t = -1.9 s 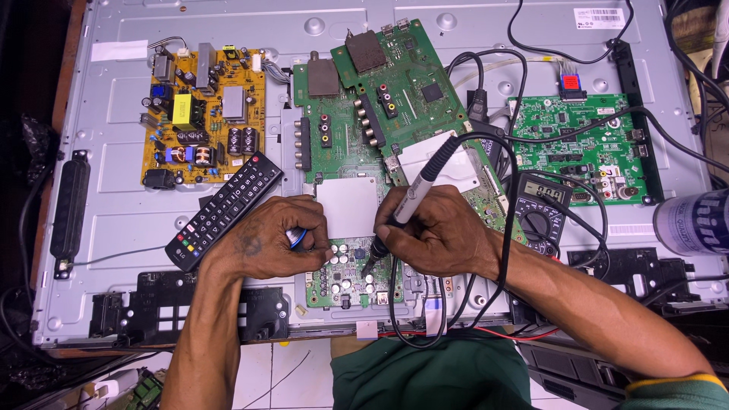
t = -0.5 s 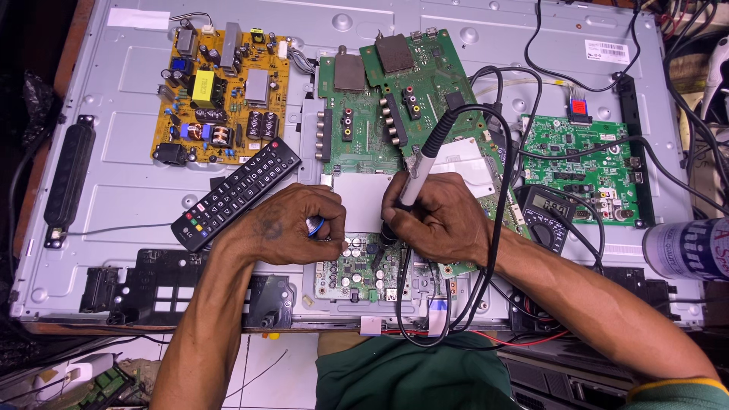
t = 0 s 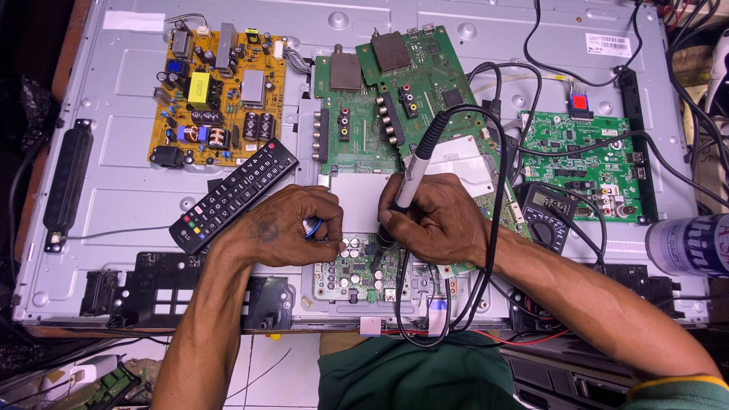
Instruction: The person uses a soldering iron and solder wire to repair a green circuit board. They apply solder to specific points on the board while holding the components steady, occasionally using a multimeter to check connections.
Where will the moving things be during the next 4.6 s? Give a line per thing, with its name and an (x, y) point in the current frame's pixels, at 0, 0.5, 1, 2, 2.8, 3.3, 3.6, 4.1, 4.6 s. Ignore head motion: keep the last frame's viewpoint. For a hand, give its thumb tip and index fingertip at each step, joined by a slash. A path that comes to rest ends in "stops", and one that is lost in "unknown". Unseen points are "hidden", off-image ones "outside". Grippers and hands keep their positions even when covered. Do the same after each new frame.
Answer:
soldering iron with white and black handle: (409, 189) (416, 187) (414, 186) (412, 189) (410, 190) (411, 189) (415, 187) (420, 186) (430, 187)
right hand: (382, 212)/(383, 214) (392, 206)/(391, 210) (389, 211)/(390, 212) (390, 210)/(405, 223) (391, 211)/(400, 219) (393, 210)/(397, 217) stops

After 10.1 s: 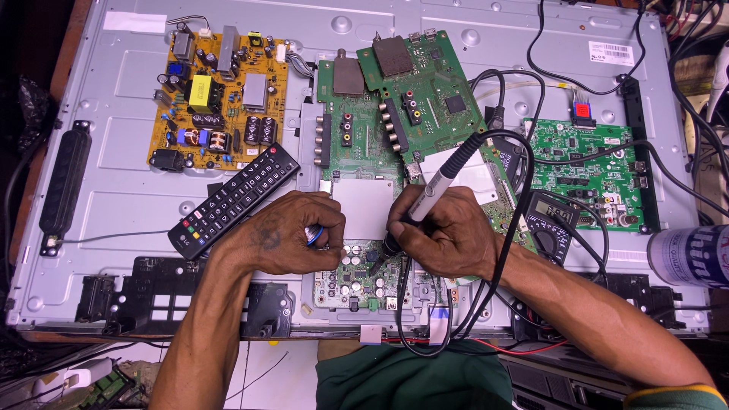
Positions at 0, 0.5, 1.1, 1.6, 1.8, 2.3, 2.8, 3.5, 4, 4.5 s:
soldering iron with white and black handle: (426, 200) (426, 199) (427, 199) (433, 197) (451, 195) (607, 237) (616, 230) (645, 165) (641, 207) (580, 187)
blue spool of solder wire: (314, 236) (314, 235) (314, 236) (313, 235) (315, 235) (315, 230) (414, 208) (456, 187) (447, 190) (450, 216)
left hand: (345, 258)/(327, 257) (345, 258)/(327, 256) (344, 259)/(325, 257) (345, 257)/(326, 256) (344, 258)/(327, 257) (356, 249)/(342, 251) (460, 220)/(452, 217) (494, 187)/(491, 182) (485, 190)/(494, 183) (491, 228)/(484, 216)
right hand: (394, 224)/(390, 224) (395, 223)/(390, 225) (395, 219)/(392, 223) (400, 220)/(398, 222) (413, 215)/(409, 219) (576, 237)/(547, 217) (614, 230)/(595, 219) (633, 160)/(634, 117) (610, 193)/(628, 159) (555, 178)/(551, 161)

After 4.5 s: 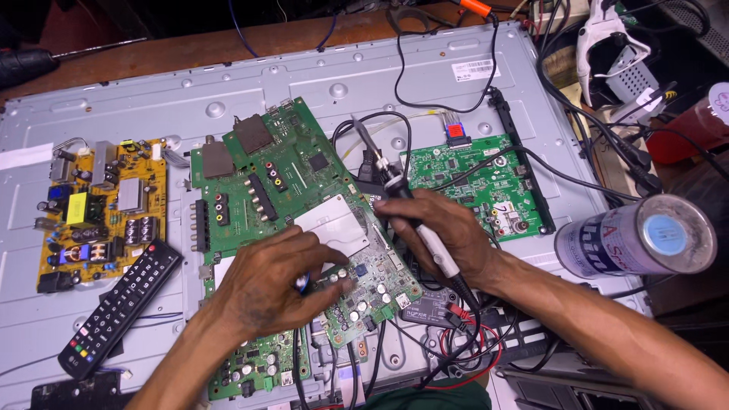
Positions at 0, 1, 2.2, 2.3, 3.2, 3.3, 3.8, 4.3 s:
soldering iron with white and black handle: (419, 223) (408, 239) (418, 214) (415, 214) (432, 257) (432, 252) (404, 260) (418, 313)
blue spool of solder wire: (302, 281) (264, 266) (290, 268) (289, 268) (301, 271) (318, 276) (319, 280) (258, 252)
long green circuit board with white heat plate: (312, 205) (312, 207) (341, 218) (342, 219) (341, 224) (342, 221) (329, 228) (336, 227)
left hand: (346, 283)/(342, 271) (317, 278)/(293, 264) (340, 282)/(306, 271) (339, 284)/(304, 270) (333, 282)/(328, 257) (347, 297)/(345, 266) (333, 305)/(336, 221) (251, 268)/(249, 176)
right hand: (398, 219)/(382, 205) (392, 266)/(378, 221) (402, 248)/(394, 191) (401, 247)/(392, 190) (400, 267)/(390, 237) (393, 266)/(386, 232) (370, 254)/(358, 244) (381, 316)/(373, 316)

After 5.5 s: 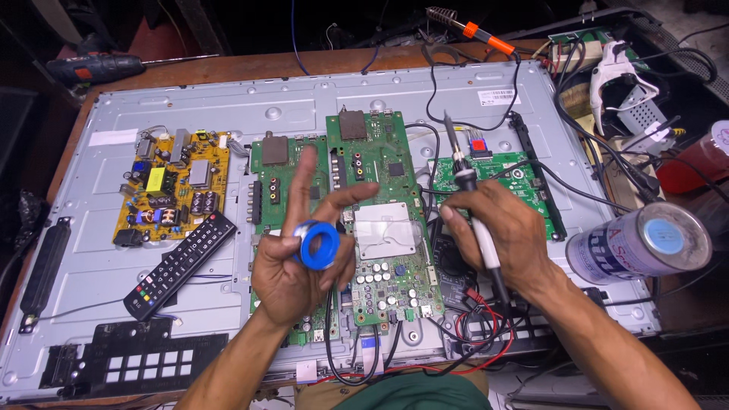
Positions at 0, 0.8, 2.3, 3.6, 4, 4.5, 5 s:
soldering iron with white and black handle: (476, 216) (473, 196) (420, 244) (431, 255) (428, 240) (433, 263) (411, 255)
blue spool of solder wire: (316, 245) (318, 277) (352, 289) (353, 228) (368, 261) (354, 231) (341, 240)
left hand: (299, 231)/(308, 148) (310, 261)/(366, 195) (344, 275)/(353, 229) (335, 234)/(343, 199) (375, 291)/(376, 238) (371, 254)/(347, 209) (342, 261)/(340, 216)
right hand: (447, 210)/(449, 207) (437, 198)/(445, 175) (386, 252)/(409, 247) (391, 251)/(422, 253) (392, 239)/(420, 229) (388, 256)/(426, 255) (371, 261)/(405, 252)

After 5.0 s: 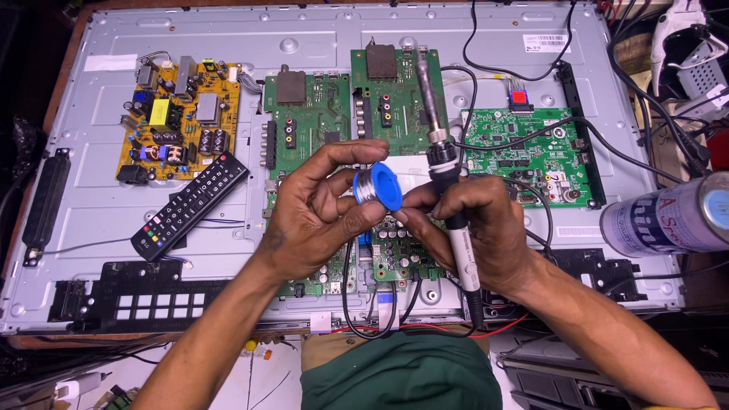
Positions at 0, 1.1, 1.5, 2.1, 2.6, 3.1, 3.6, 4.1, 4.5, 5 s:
soldering iron with white and black handle: (452, 211) (438, 182) (416, 162) (377, 185) (368, 187) stops
blue spool of solder wire: (377, 188) (273, 210) (269, 224) stops
left hand: (377, 211)/(377, 160) (290, 223)/(294, 222) (285, 238)/(289, 233) (284, 246)/(284, 239) (286, 247)/(276, 244) stops
right hand: (404, 215)/(447, 206) (412, 185)/(411, 151) (401, 164)/(385, 164) (344, 199)/(342, 205) (335, 204)/(336, 209) (336, 201)/(337, 210) (337, 203)/(339, 210) stops

